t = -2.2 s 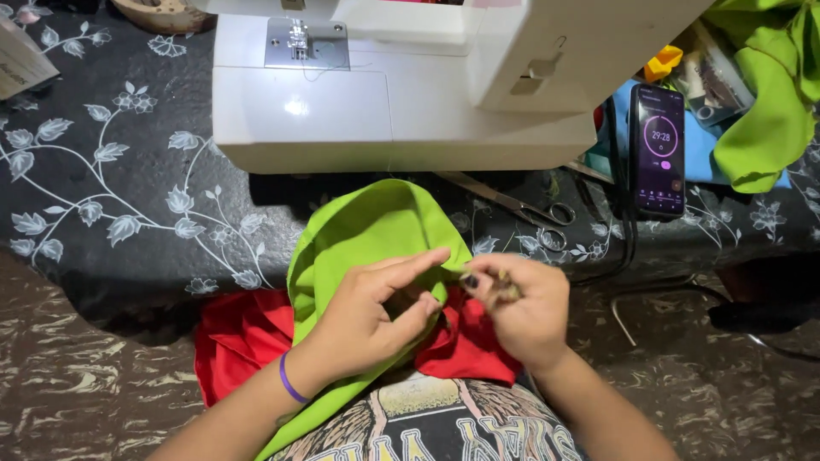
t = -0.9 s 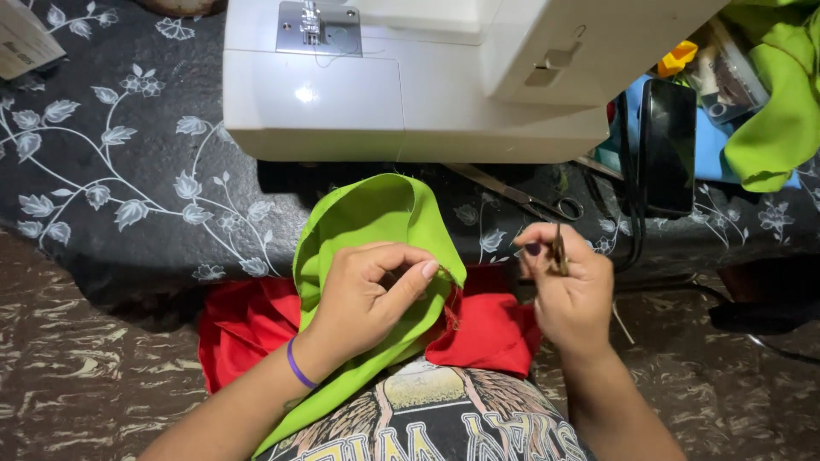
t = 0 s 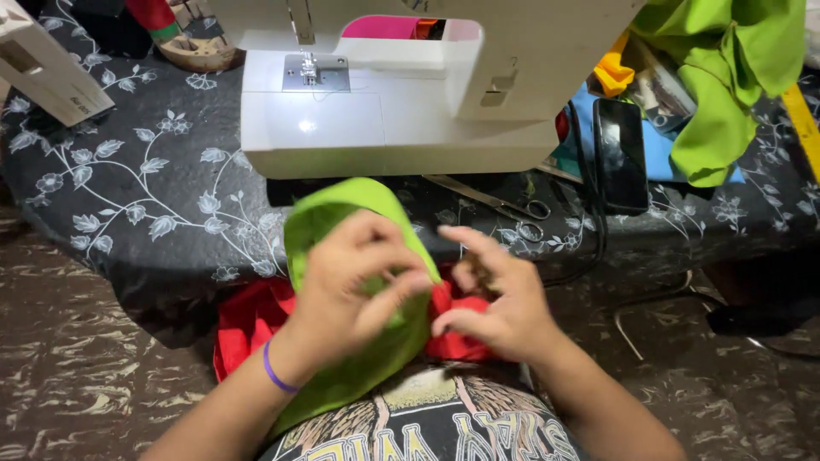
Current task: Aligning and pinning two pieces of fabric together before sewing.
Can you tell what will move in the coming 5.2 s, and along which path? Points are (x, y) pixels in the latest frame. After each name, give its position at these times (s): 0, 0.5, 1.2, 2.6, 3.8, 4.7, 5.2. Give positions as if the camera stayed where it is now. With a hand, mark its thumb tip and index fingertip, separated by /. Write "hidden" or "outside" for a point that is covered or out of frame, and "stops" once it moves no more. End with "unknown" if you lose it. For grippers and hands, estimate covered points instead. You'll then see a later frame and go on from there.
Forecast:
lime green fabric piece: (365, 262) (514, 269) outside (792, 94) stops
lime green fabric piece: hidden hidden hidden (525, 288) hidden (303, 373) (310, 362)
red fabric piece: (459, 327) (459, 327) (459, 327) (459, 327) (426, 292) (464, 321) (458, 325)
yellow thread snips: (478, 273) hidden hidden hidden (469, 229) stops
left hand: (427, 275)/(421, 264) (404, 299)/(401, 304) (404, 227)/(401, 228) (499, 409)/(494, 237) unknown
right hand: (439, 303)/(444, 248) (643, 267)/(648, 212) outside (598, 193)/(627, 168) (403, 330)/(406, 289) (482, 253)/(471, 229) (465, 282)/(462, 238)

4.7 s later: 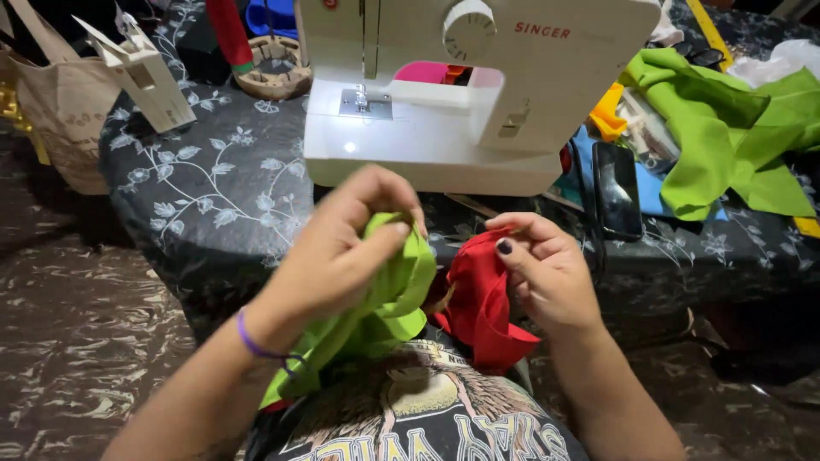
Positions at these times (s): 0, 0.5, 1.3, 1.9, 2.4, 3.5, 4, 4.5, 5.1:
lime green fabric piece: (365, 307) (358, 318) (352, 306) (246, 248) (217, 264) (224, 310) (233, 313) (274, 312) (354, 310)
red fabric piece: (484, 301) (479, 302) (467, 285) (397, 240) (388, 247) (399, 277) (404, 282) (387, 270) (366, 242)
left hand: (396, 227)/(410, 215) (414, 289)/(433, 276) (404, 211)/(411, 215) (140, 60)/(143, 58) (85, 94)/(106, 108) (161, 194)/(160, 186) (185, 199)/(183, 192) unknown
right hand: (502, 244)/(493, 226) (487, 267)/(485, 233) (507, 294)/(489, 278) (581, 290)/(569, 286) (641, 305)/(632, 293) (616, 287)/(619, 273) (627, 298)/(628, 285) (577, 303)/(585, 283) (559, 328)/(550, 319)

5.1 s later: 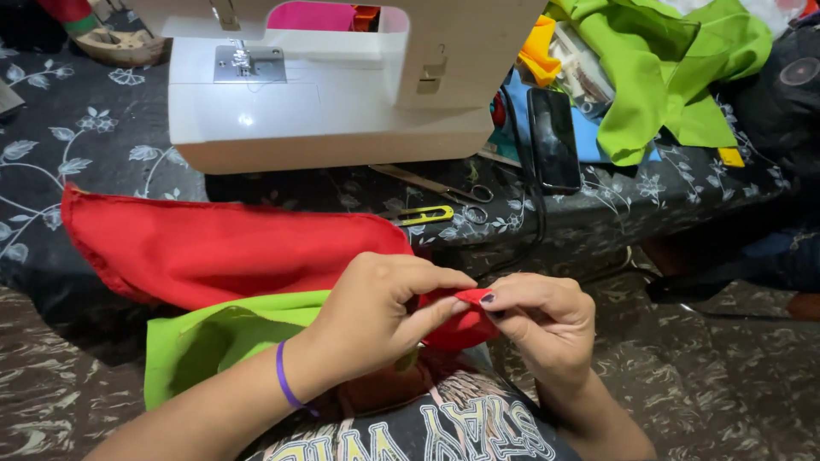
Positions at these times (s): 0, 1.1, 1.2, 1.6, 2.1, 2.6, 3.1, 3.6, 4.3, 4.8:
lime green fabric piece: (250, 339) (276, 335) (275, 337) (268, 333) (352, 295) (312, 272) (340, 288) (292, 289) (298, 301) (297, 303)
red fabric piece: (256, 250) (270, 247) (269, 248) (254, 249) (308, 234) (399, 224) (333, 220) (290, 228) (310, 230) (302, 231)
left hand: (468, 306)/(478, 289) (471, 283)/(470, 292) (470, 282)/(470, 291) (435, 237)/(437, 242) (324, 270)/(340, 244) (150, 208)/(155, 196) (193, 267)/(197, 229) (463, 290)/(473, 268) (445, 253)/(443, 252) (443, 254)/(440, 263)
right hand: (499, 316)/(489, 305) (484, 288)/(482, 277) (483, 288)/(482, 277) (458, 303)/(448, 281) (500, 257)/(495, 258) (556, 230)/(549, 221) (530, 259)/(524, 242) (489, 288)/(474, 285) (469, 260)/(465, 250) (461, 268)/(460, 251)

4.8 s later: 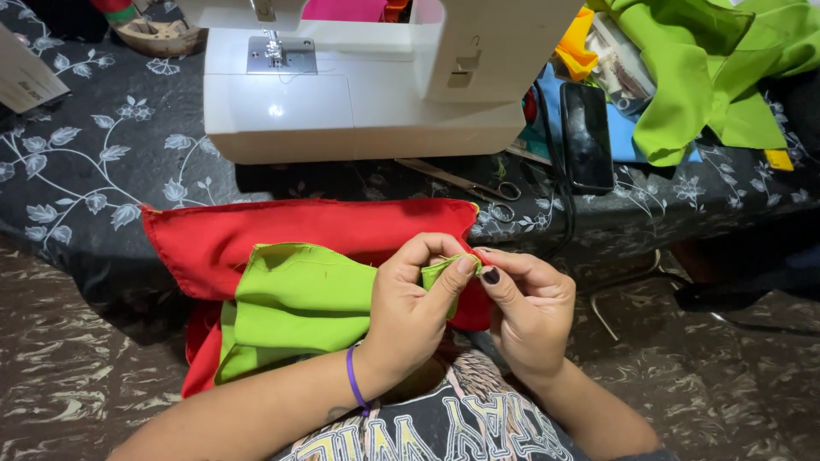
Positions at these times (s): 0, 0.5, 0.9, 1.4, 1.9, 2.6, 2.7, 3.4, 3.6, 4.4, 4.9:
lime green fabric piece: (320, 301) (321, 304) (326, 301) (320, 302) (307, 299) (343, 304) (376, 304) (426, 275) (533, 242) (518, 246) (506, 282)
red fabric piece: (327, 228) (327, 231) (326, 230) (326, 229) (320, 231) (295, 242) (287, 244) (350, 245) (363, 248) (320, 260) (306, 283)
left hand: (469, 258)/(466, 266) (438, 238)/(423, 237) (459, 250)/(463, 251) (470, 266)/(474, 255) (476, 270)/(459, 274) (478, 237)/(474, 240) (476, 217)/(472, 223) (491, 142)/(504, 147) (479, 116)/(481, 115) (387, 88)/(381, 91) (341, 186)/(340, 193)
right hand: (487, 272)/(486, 254) (509, 252)/(507, 237) (493, 259)/(493, 247) (496, 262)/(497, 249) (510, 269)/(506, 258) (451, 304)/(477, 270) (457, 279)/(488, 251) (575, 230)/(563, 203) (657, 253)/(647, 224) (679, 295)/(660, 262) (643, 243)/(631, 240)

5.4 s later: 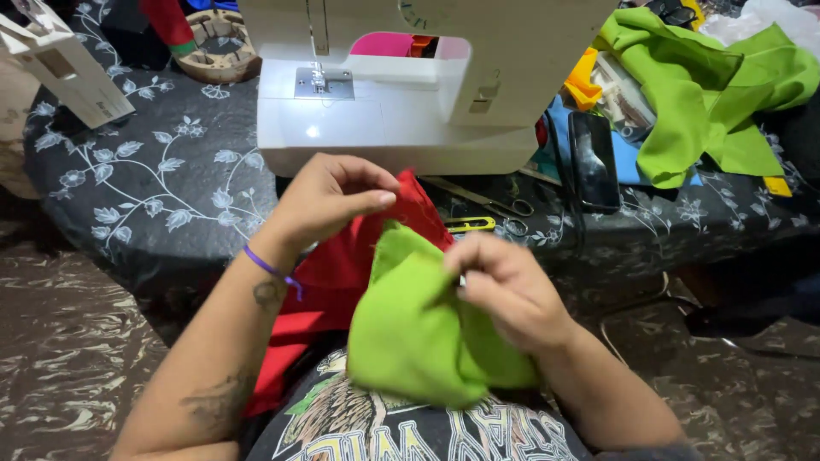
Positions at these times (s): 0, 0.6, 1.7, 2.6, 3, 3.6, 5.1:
lime green fabric piece: (423, 320) (409, 282) (439, 295) (458, 241) (434, 244) (427, 264) (306, 324)
red fabric piece: (333, 269) (314, 315) (262, 299) (309, 285) (313, 238) (311, 255) (415, 251)
left hand: (396, 202)/(398, 185) (403, 230)/(406, 228) (421, 244)/(423, 245) (308, 264)/(301, 263) (307, 307)/(309, 292) (337, 267)/(329, 226) (409, 337)/(428, 317)
right hand: (467, 289)/(445, 280) (458, 253)/(435, 229) (436, 243)/(430, 238) (572, 85)/(569, 74) (622, 36)/(623, 36) (493, 142)/(494, 135) (499, 217)/(498, 192)

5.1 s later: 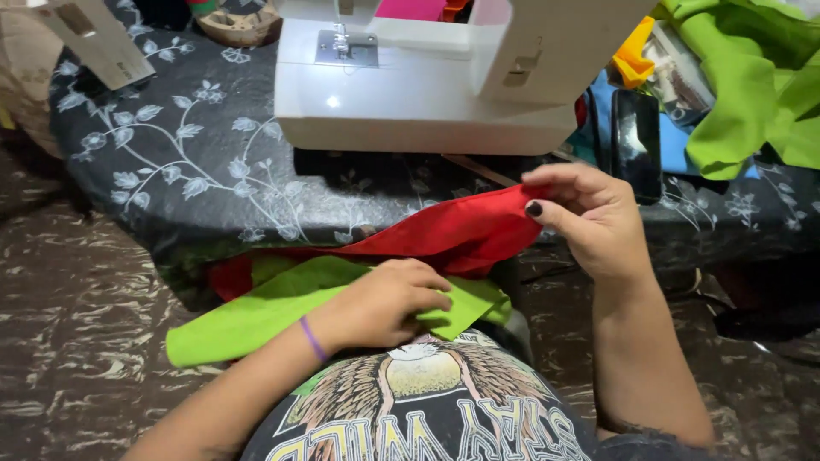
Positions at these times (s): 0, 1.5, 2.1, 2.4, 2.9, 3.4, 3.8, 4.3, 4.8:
lime green fabric piece: (320, 305) (335, 294) (332, 292) (326, 292) (323, 293) (314, 297) (308, 299) (290, 294) (291, 295)
red fabric piece: (436, 237) (360, 246) (350, 251) (343, 251) (341, 253) (345, 255) (348, 252) (425, 269) (428, 270)
left hand: (423, 325)/(445, 306) (500, 247)/(484, 239) (467, 255)/(460, 253) (461, 260)/(459, 258) (460, 263)/(463, 256) (457, 273)/(463, 268) (449, 288)/(447, 275) (418, 316)/(429, 315) (425, 311)/(427, 311)
right hand: (529, 207)/(530, 179) (492, 267)/(496, 249) (518, 256)/(516, 249) (519, 258)/(517, 247) (515, 252)/(516, 252) (508, 250)/(507, 248) (503, 269)/(510, 250) (499, 348)/(502, 347) (501, 340)/(507, 339)

